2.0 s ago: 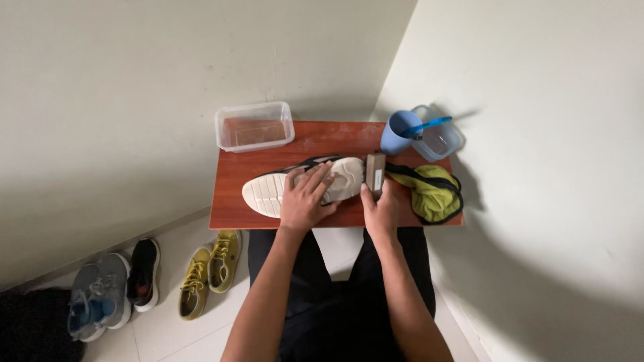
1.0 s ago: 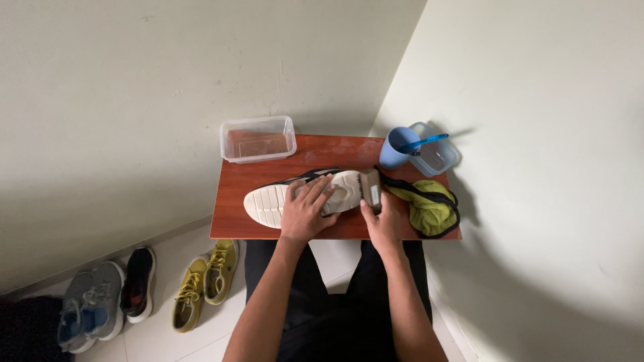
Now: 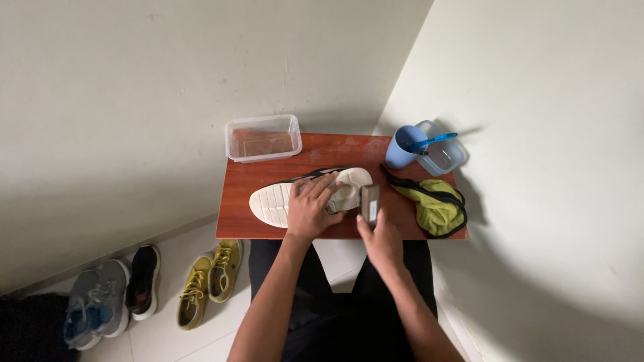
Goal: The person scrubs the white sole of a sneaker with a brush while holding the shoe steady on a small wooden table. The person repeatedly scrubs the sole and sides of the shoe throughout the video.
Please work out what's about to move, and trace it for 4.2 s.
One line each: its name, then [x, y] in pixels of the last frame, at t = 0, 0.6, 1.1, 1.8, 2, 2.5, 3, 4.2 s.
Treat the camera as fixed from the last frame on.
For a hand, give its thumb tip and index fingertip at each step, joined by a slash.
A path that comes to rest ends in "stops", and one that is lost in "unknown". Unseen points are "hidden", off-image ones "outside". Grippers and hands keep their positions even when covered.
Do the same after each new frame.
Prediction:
brown wooden shoe brush: [369, 205] [365, 199] [361, 190] [365, 216] [368, 200] [372, 200] [368, 213] [369, 202]
left hand: [343, 209]/[339, 185] [350, 199]/[340, 186] [348, 198]/[344, 189] [337, 190]/[338, 192] [337, 190]/[341, 189] [338, 191]/[341, 189] [338, 192]/[342, 187] [342, 199]/[344, 186]
right hand: [355, 217]/[378, 210] [359, 211]/[378, 201] [356, 200]/[372, 184] [357, 225]/[375, 218] [358, 206]/[376, 200] [357, 211]/[377, 210] [352, 223]/[372, 225] [364, 213]/[382, 204]

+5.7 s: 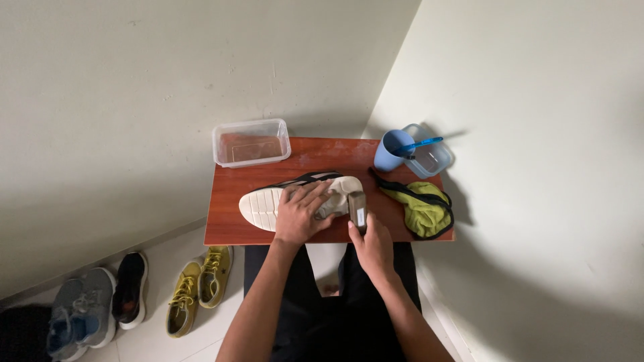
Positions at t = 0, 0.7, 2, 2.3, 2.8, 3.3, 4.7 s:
brown wooden shoe brush: [357, 212] [360, 217] [367, 188] [365, 206] [369, 177] [368, 203] [362, 197]
left hand: [336, 210]/[333, 192] [335, 206]/[332, 192] [327, 197]/[329, 191] stops
right hand: [348, 223]/[365, 216] [351, 226]/[366, 223] [361, 195]/[379, 187] [356, 215]/[367, 212] [364, 181]/[379, 175] [358, 207]/[372, 203] [356, 207]/[373, 183]

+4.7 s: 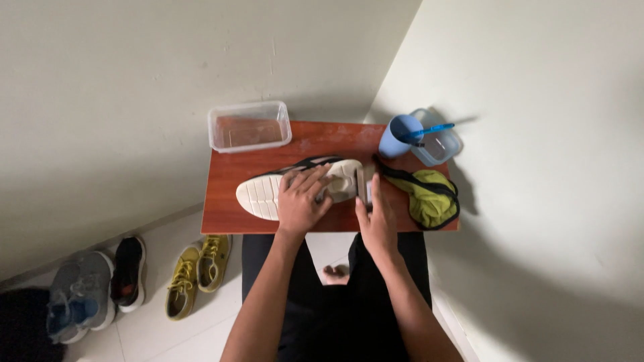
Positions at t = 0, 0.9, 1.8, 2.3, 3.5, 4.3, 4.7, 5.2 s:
brown wooden shoe brush: [365, 186] [363, 174] [364, 172] [364, 180] [368, 190] [355, 197] [361, 196] [365, 194]
left hand: [326, 189]/[334, 178] [326, 188]/[331, 179] [330, 191]/[332, 178] [330, 193]/[331, 179] [333, 202]/[330, 179] stops
right hand: [358, 197]/[377, 171] [352, 187]/[373, 174] [356, 186]/[375, 171] [356, 194]/[376, 180] [356, 202]/[370, 188] [348, 210]/[360, 201] [351, 209]/[365, 197] [354, 206]/[367, 196]

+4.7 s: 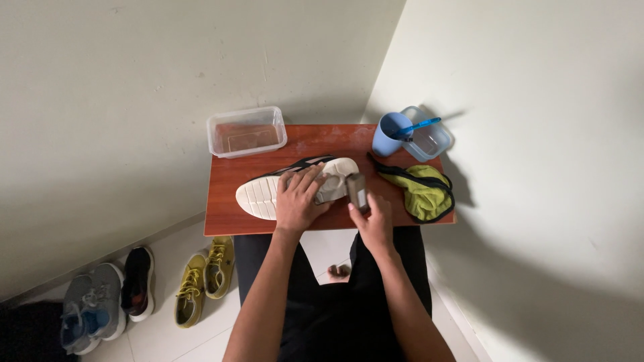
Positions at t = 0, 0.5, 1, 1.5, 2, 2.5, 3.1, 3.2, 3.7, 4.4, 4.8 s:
brown wooden shoe brush: [357, 193] [361, 191] [353, 194] [364, 188] [361, 184] [357, 174] [360, 169] [350, 176] [350, 184] [366, 181] [364, 183]
right hand: [349, 206]/[361, 194] [351, 203]/[363, 193] [344, 208]/[357, 195] [353, 199]/[366, 190] [349, 195]/[361, 181] [351, 185]/[367, 171] [353, 182]/[370, 167] [340, 188]/[355, 168] [342, 196]/[356, 176] [357, 193]/[372, 178] [354, 195]/[368, 180]

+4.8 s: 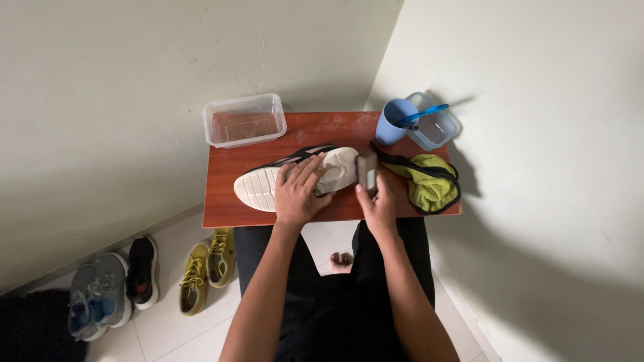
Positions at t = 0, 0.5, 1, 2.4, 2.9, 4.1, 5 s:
brown wooden shoe brush: [366, 174] [357, 189] [351, 187] [350, 164] [350, 163] [351, 176] [354, 185]
right hand: [356, 186]/[370, 170] [347, 195]/[358, 181] [344, 198]/[357, 184] [345, 173]/[354, 167] [342, 171]/[356, 155] [342, 188]/[355, 174] [345, 190]/[352, 186]

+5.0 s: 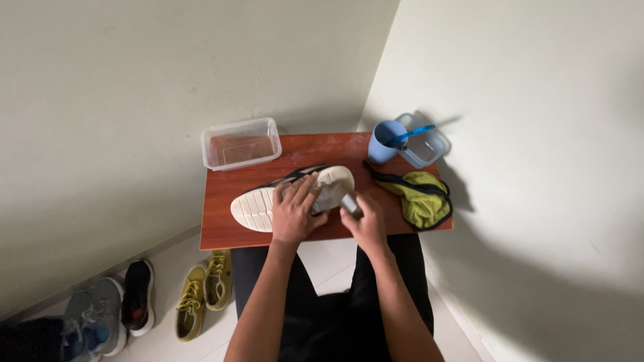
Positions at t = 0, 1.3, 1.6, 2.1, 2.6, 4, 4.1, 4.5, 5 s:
brown wooden shoe brush: [348, 202] [342, 199] [358, 190] [348, 192] [352, 190] [347, 189] [362, 184] [352, 186] [360, 183]
right hand: [339, 207]/[346, 204] [336, 208]/[344, 199] [348, 201]/[357, 198] [339, 200]/[352, 188] [345, 198]/[364, 189] [340, 200]/[361, 186] [351, 193]/[373, 183] [345, 198]/[366, 184] [348, 193]/[370, 181]

